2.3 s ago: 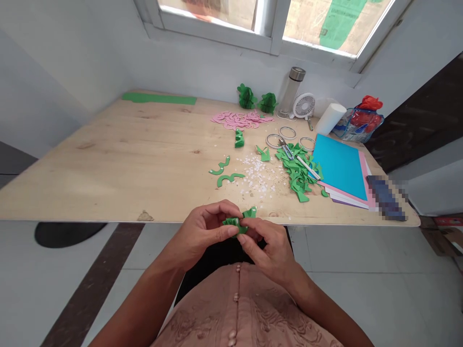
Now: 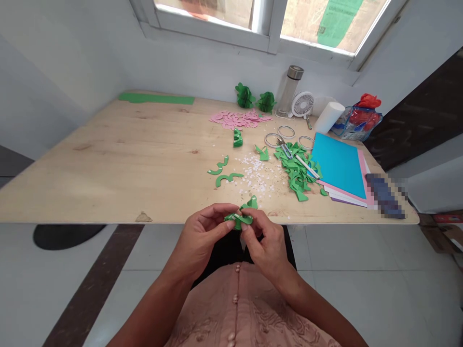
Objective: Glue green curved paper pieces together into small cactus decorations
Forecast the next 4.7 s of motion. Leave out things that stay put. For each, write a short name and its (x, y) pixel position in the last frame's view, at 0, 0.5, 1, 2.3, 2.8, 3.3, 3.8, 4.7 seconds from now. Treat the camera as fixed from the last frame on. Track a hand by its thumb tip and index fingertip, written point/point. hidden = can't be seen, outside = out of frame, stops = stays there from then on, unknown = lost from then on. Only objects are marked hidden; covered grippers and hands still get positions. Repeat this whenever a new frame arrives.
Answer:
left hand: (238, 222)/(236, 210) (240, 220)/(239, 209) (237, 220)/(236, 212) (231, 223)/(234, 222) (229, 225)/(235, 229) (228, 224)/(235, 226) (231, 228)/(236, 232) (225, 226)/(231, 230)

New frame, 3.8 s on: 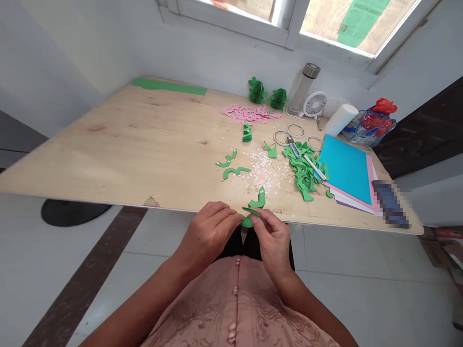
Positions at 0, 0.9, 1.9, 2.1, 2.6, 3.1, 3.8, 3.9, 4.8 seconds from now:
green curved paper stack: (252, 211) (246, 208) (250, 207) (251, 206) (260, 201) (265, 195) (256, 199) stops
left hand: (239, 220)/(243, 225) (233, 217)/(238, 222) (236, 217)/(240, 222) (239, 215)/(243, 221) (238, 198)/(241, 199) (251, 210)/(257, 200) (252, 207)/(251, 199) (253, 207)/(252, 198) (253, 211)/(250, 202)
right hand: (253, 218)/(247, 212) (246, 216)/(241, 208) (250, 215)/(248, 208) (251, 214)/(251, 205) (261, 207)/(258, 201) (266, 202)/(263, 196) (272, 195)/(258, 195) (267, 196)/(257, 194) (262, 199)/(255, 196)

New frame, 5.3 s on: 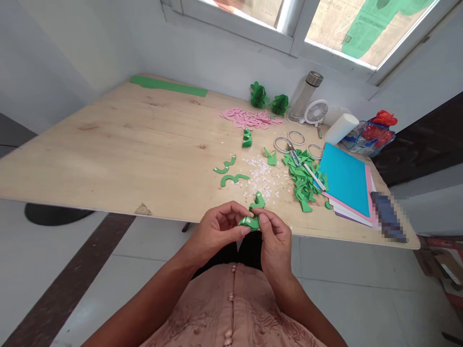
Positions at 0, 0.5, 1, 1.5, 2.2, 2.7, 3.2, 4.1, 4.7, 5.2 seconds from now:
green curved paper stack: (253, 217) (251, 217) (252, 218) (258, 213) (250, 212) (246, 205) (244, 201) (248, 206) (242, 203) (243, 203)
left hand: (252, 230)/(250, 219) (252, 233)/(250, 224) (250, 233)/(251, 228) (245, 226)/(247, 228) (246, 229)/(247, 223) (247, 225)/(248, 217) (244, 220)/(243, 213) (247, 228)/(246, 219) stops
right hand: (260, 216)/(253, 211) (256, 218)/(251, 213) (255, 221)/(251, 216) (254, 226)/(251, 218) (253, 223)/(247, 212) (253, 232)/(244, 210) (247, 235)/(246, 205) (254, 214)/(250, 221) (247, 225)/(249, 222) (250, 222)/(250, 223)

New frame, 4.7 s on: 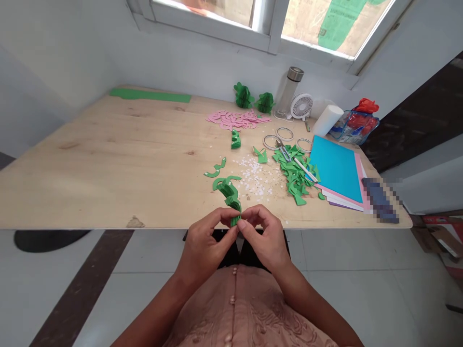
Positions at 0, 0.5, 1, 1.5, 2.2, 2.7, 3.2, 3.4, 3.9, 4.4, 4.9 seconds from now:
green curved paper stack: (232, 202) (233, 203) (233, 203) (235, 203) (236, 202) (236, 201) (236, 201) (237, 203) (238, 204) (242, 198) (245, 212)
left hand: (237, 225)/(239, 219) (237, 224)/(240, 219) (237, 224)/(239, 219) (234, 224)/(235, 216) (235, 224)/(237, 216) (236, 222)/(237, 215) (236, 221)/(238, 219) (236, 221)/(238, 220) (238, 220)/(241, 221) (245, 224)/(245, 212) (245, 217)/(241, 204)
right hand: (239, 223)/(241, 220) (241, 220)/(242, 221) (242, 220)/(240, 222) (246, 219)/(242, 224) (246, 218)/(241, 222) (245, 219)/(241, 213) (245, 222)/(240, 217) (244, 223)/(240, 219) (241, 227)/(243, 218) (245, 219)/(249, 213) (249, 220)/(245, 219)

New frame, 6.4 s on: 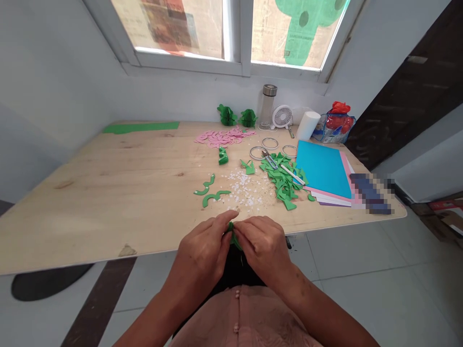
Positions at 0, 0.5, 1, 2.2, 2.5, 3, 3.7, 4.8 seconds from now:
green curved paper stack: (234, 234) (231, 230) (224, 229) (230, 216) (232, 212) (232, 217) stops
left hand: (230, 233)/(239, 216) (228, 230)/(239, 214) (221, 228)/(234, 213) (220, 212)/(223, 199) (220, 211)/(221, 198) (222, 216)/(224, 207) (222, 215)/(225, 205) (225, 219)/(228, 211)
right hand: (237, 228)/(229, 234) (237, 224)/(229, 232) (229, 224)/(224, 232) (249, 205)/(245, 211) (249, 207)/(242, 199) (239, 221)/(230, 208) (230, 223)/(228, 203) (232, 220)/(225, 214)

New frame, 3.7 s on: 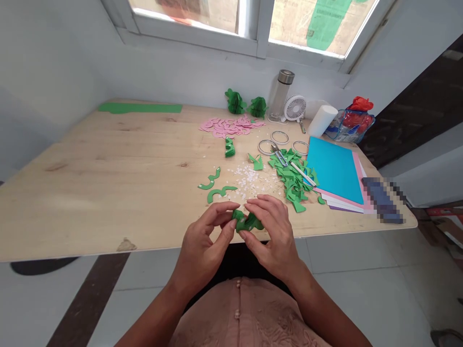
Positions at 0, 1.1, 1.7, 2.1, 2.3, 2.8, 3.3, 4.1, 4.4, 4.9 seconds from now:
green curved paper stack: (246, 222) (244, 222) (241, 219) (240, 213) (240, 209) (249, 215) (247, 218) (240, 221) (235, 232) (235, 250)
left hand: (235, 221)/(239, 209) (239, 226)/(241, 216) (238, 224)/(242, 215) (227, 213)/(225, 210) (221, 213)/(218, 210) (231, 223)/(228, 218) (233, 230)/(232, 229) (227, 227)/(229, 214) (237, 229)/(238, 227) (238, 248)/(239, 246)
right hand: (243, 231)/(243, 209) (245, 228)/(239, 220) (246, 225)/(237, 215) (256, 228)/(247, 214) (252, 234)/(241, 239) (246, 224)/(244, 224) (245, 230)/(244, 230) (237, 232)/(242, 237) (232, 241)/(241, 244) (241, 238)/(244, 235)

